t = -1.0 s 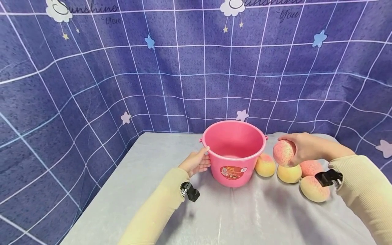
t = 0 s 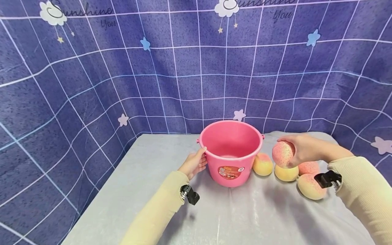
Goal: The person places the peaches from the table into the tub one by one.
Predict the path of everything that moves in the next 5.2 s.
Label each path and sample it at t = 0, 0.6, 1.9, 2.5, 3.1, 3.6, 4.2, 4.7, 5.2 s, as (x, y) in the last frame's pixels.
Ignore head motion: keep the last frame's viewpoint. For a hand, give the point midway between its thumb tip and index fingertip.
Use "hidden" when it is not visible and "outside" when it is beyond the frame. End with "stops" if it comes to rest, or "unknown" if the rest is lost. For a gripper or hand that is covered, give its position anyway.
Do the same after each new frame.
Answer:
speckled pink and cream peach: (284, 154) (281, 152) (269, 142) (259, 140) (250, 140) (244, 136) (237, 138) (233, 138) (233, 138)
right hand: (278, 154) (276, 152) (263, 143) (253, 141) (243, 141) (237, 137) (230, 139) (225, 139) (226, 140)

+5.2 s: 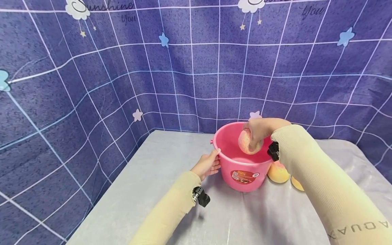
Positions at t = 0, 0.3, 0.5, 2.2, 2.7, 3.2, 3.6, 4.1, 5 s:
speckled pink and cream peach: (250, 141) (251, 142) (252, 147) (250, 158) stops

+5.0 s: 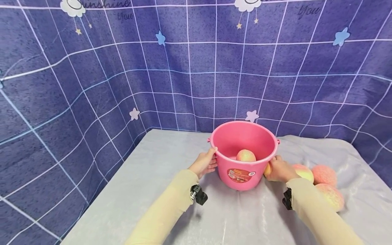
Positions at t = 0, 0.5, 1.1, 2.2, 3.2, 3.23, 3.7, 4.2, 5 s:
yellow peach with pink blush: (272, 169) (273, 170) (273, 170) (279, 166) (299, 153) (299, 153) (299, 150) (297, 146) (294, 140)
right hand: (262, 167) (264, 169) (265, 170) (271, 168) (290, 154) stops

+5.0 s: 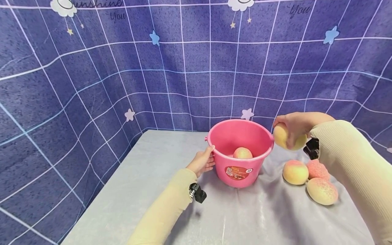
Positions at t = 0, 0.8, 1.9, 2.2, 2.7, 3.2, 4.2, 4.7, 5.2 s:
yellow peach with pink blush: (288, 137) hidden (246, 138) (245, 138) (244, 139) (243, 139) (250, 155) stops

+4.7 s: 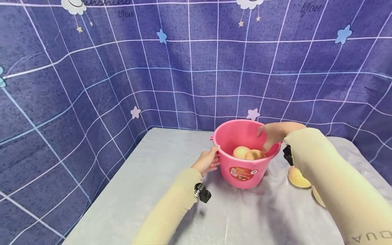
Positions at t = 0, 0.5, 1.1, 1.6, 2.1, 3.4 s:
yellow peach with pink blush: (299, 177) (299, 177) (299, 177) (299, 177) (299, 177) (307, 175)
right hand: (257, 144) (281, 145) (294, 156) (290, 165) unknown

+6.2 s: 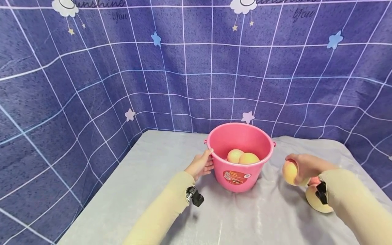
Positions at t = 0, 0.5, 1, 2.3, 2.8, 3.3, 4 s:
yellow peach with pink blush: (294, 172) (297, 166) (300, 156) (297, 142) (291, 141) (285, 140) (269, 141)
right hand: (288, 174) (290, 166) (292, 156) (288, 143) unknown

